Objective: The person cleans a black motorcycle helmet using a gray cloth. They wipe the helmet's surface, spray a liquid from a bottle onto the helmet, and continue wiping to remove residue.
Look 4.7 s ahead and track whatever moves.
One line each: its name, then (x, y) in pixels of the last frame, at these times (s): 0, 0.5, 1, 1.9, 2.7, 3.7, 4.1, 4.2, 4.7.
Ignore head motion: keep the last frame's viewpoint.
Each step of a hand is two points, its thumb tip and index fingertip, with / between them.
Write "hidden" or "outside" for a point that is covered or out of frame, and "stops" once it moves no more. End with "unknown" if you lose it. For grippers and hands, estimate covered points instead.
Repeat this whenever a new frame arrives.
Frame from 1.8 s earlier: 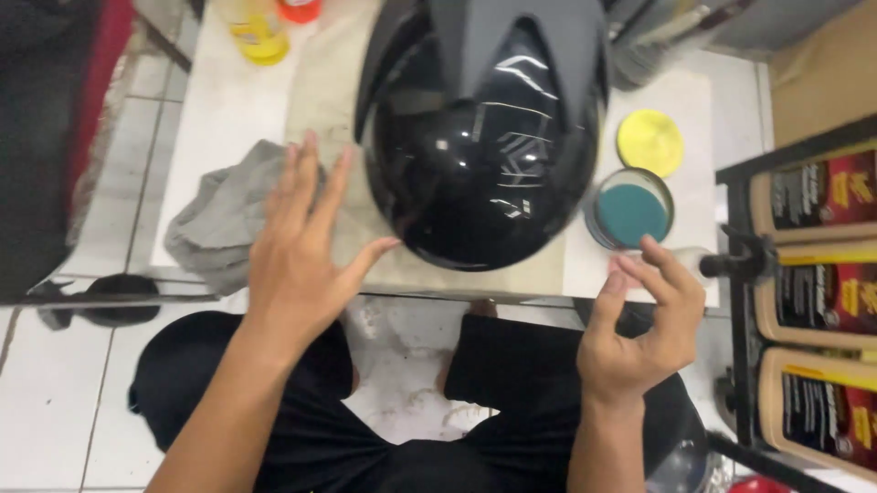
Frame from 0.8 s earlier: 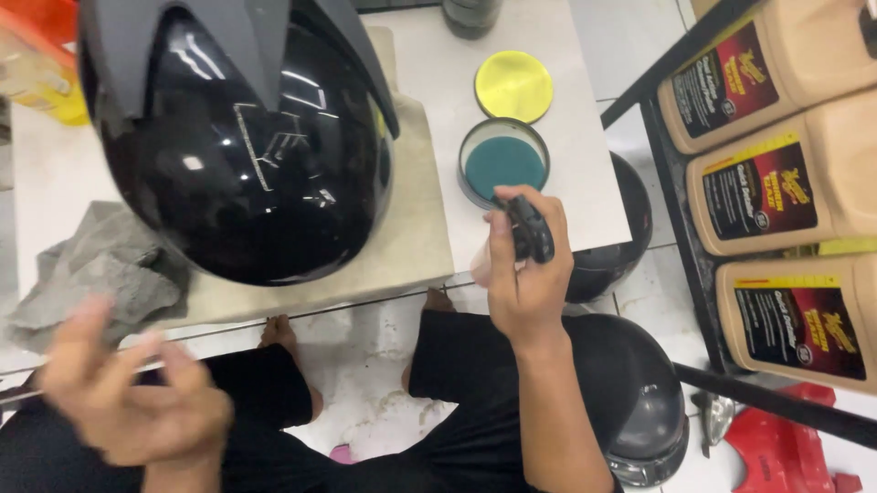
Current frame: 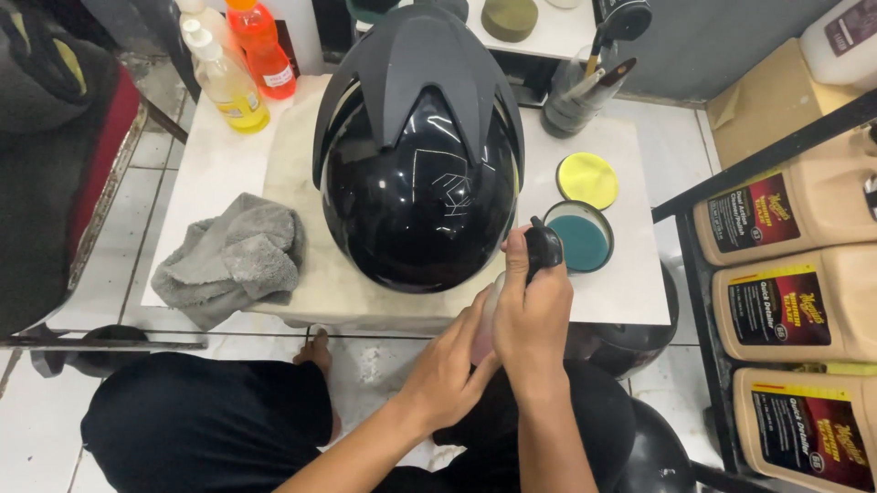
clear spray bottle with black trigger and pink liquid: (504, 299) (466, 294) (443, 290) (368, 277) (470, 350) (408, 353) (488, 337) (515, 336) (627, 302)
left hand: (505, 349)/(489, 285) (464, 350)/(452, 282) (419, 355)/(419, 284) (320, 337)/(331, 270) (451, 404)/(448, 341) (384, 405)/(376, 342) (476, 380)/(471, 324) (509, 370)/(505, 310) (602, 325)/(598, 278)
right hand: (522, 236)/(506, 244) (449, 241)/(452, 223) (409, 225)/(416, 227) (278, 217)/(314, 206) (465, 300)/(468, 290) (351, 312)/(378, 284) (490, 304)/(505, 277) (530, 301)/(547, 277) (663, 275)/(683, 263)

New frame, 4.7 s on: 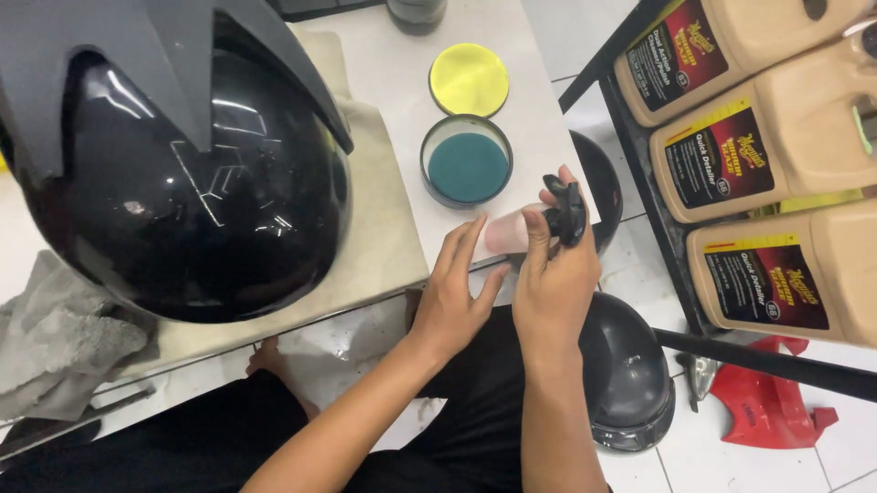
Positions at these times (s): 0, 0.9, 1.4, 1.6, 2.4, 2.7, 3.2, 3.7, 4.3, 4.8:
gray microfiber cloth: (62, 342) (62, 342) (62, 342) (62, 342) (4, 342) (59, 338) (198, 274) (203, 226) (194, 219) (179, 152)
clear spray bottle with black trigger and pink liquid: (530, 226) (550, 195) stops
black motorcycle helmet: (171, 151) (171, 151) (171, 151) (171, 151) (171, 151) (171, 151) (171, 151) (175, 137) (192, 131) (188, 134)
left hand: (501, 269)/(483, 215) (462, 340)/(475, 318) (56, 437)/(63, 424) (32, 411)/outside outside outside (40, 461)/(24, 410) outside (43, 9)/outside (38, 16)/outside
right hand: (531, 207)/(562, 173) (510, 209)/(649, 183) (88, 408)/(123, 331) (6, 420)/(8, 355) outside outside (114, 340)/(107, 289) (119, 214)/(99, 158) (141, 222)/(88, 165) (115, 147)/(89, 78)

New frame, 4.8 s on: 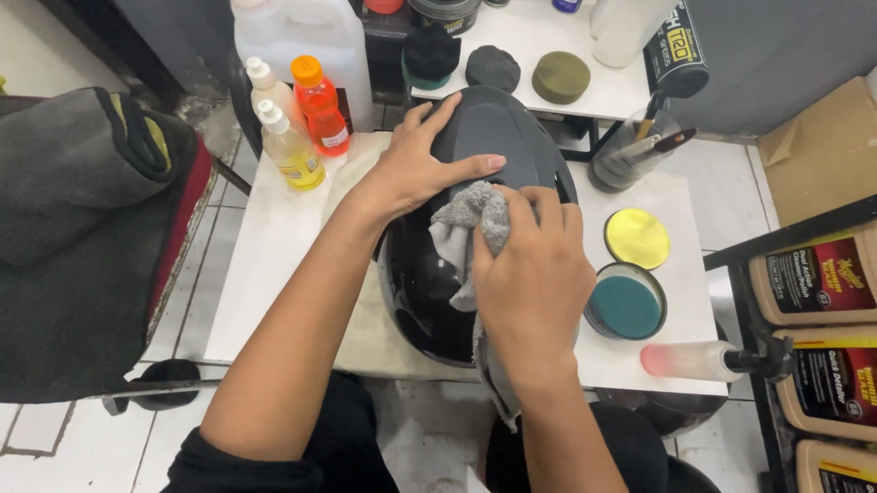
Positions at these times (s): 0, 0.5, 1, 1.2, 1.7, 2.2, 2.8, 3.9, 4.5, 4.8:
gray microfiber cloth: (469, 236) (473, 254) (455, 309) (460, 274) (454, 309) (460, 247) (466, 234) (454, 284) (453, 269) (457, 224)
right hand: (483, 236)/(499, 197) (491, 249)/(499, 216) (477, 317)/(476, 277) (483, 267)/(486, 234) (477, 310)/(479, 275) (475, 254)/(491, 217) (482, 223)/(498, 200) (477, 284)/(487, 248) (477, 274)/(491, 232) (484, 214)/(503, 209)

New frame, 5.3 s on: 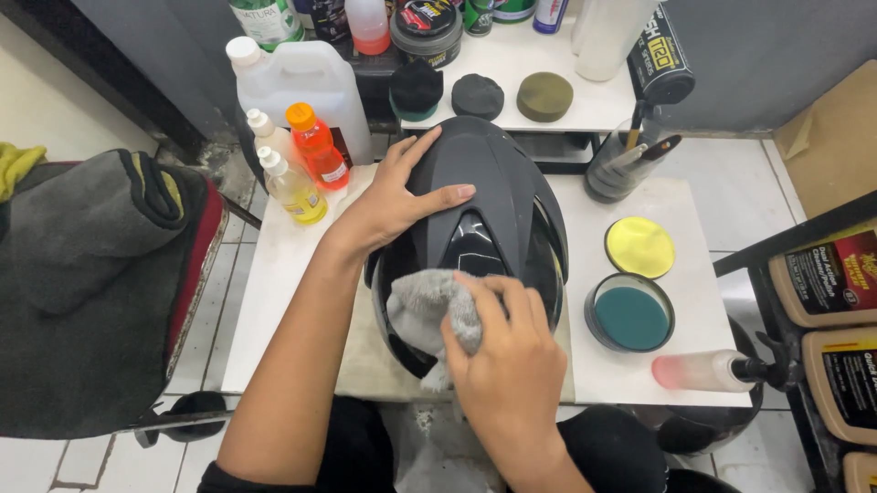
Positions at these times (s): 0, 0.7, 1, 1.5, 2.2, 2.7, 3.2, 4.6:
gray microfiber cloth: (433, 315) (436, 324) (434, 283) (440, 310) (464, 319) (455, 354) (484, 365) (537, 292)
left hand: (467, 188)/(438, 128) (464, 188)/(437, 129) (465, 190)/(437, 130) (467, 189)/(438, 129) (468, 189)/(439, 129) (467, 224)/(436, 128) (467, 227)/(451, 133) (470, 233)/(450, 138)
right hand: (455, 311)/(457, 276) (457, 323)/(457, 287) (453, 282)/(463, 247) (463, 303)/(465, 274) (489, 314)/(493, 286) (479, 358)/(483, 329) (508, 366)/(512, 338) (551, 285)/(556, 264)

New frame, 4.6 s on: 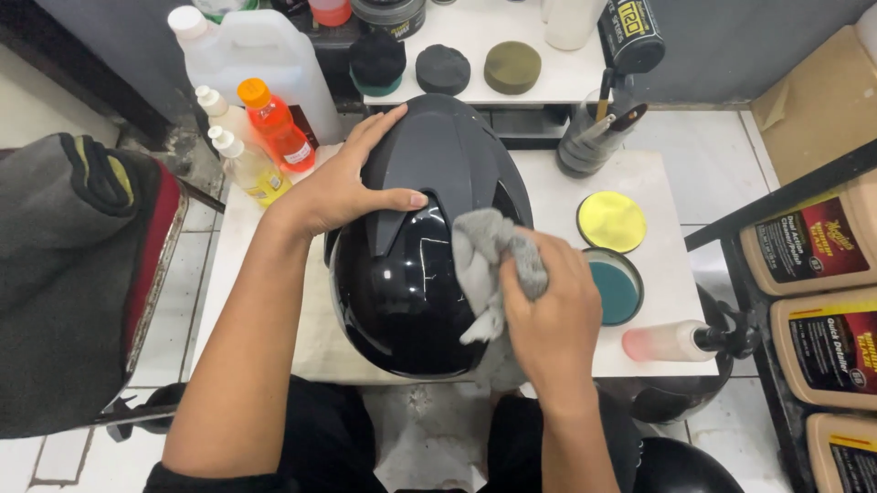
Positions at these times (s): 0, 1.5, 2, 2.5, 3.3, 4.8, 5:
gray microfiber cloth: (493, 267) (493, 285) (500, 240) (486, 304) (504, 285) (526, 289) (476, 353)
right hand: (507, 259)/(513, 237) (513, 287)/(523, 260) (519, 222)/(518, 204) (506, 282)/(509, 260) (526, 264)/(528, 251) (538, 283)/(538, 275) (495, 352)/(508, 334)

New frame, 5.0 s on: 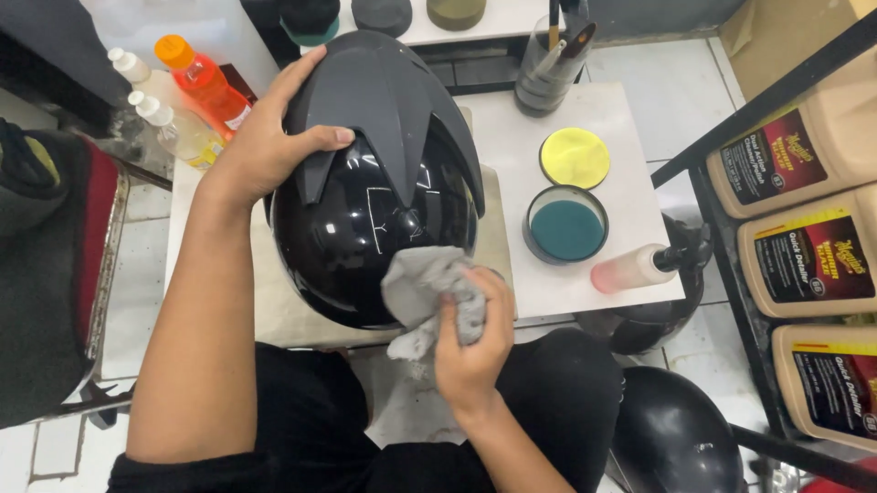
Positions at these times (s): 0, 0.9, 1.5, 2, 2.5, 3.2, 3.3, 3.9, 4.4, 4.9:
gray microfiber cloth: (430, 294) (418, 286) (447, 291) (486, 230) (455, 274) (459, 275) (473, 255) (470, 248) (402, 293) (349, 239)
black motorcycle helmet: (374, 181) (372, 180) (376, 175) (378, 175) (379, 179) (375, 177) (376, 182) (372, 182) (360, 179) (347, 182)
left hand: (347, 134)/(324, 50) (342, 134)/(316, 51) (343, 129)/(316, 48) (344, 131)/(318, 52) (345, 136)/(320, 53) (345, 134)/(318, 53) (345, 136)/(318, 55) (345, 133)/(316, 52) (342, 134)/(310, 51) (324, 119)/(304, 50)
right hand: (449, 292)/(460, 273) (447, 279)/(452, 260) (465, 285)/(473, 272) (498, 222)/(506, 215) (476, 261)/(483, 247) (480, 266)/(490, 252) (488, 242)/(499, 229) (481, 234)/(490, 224) (416, 290)/(418, 270) (371, 235)/(361, 206)

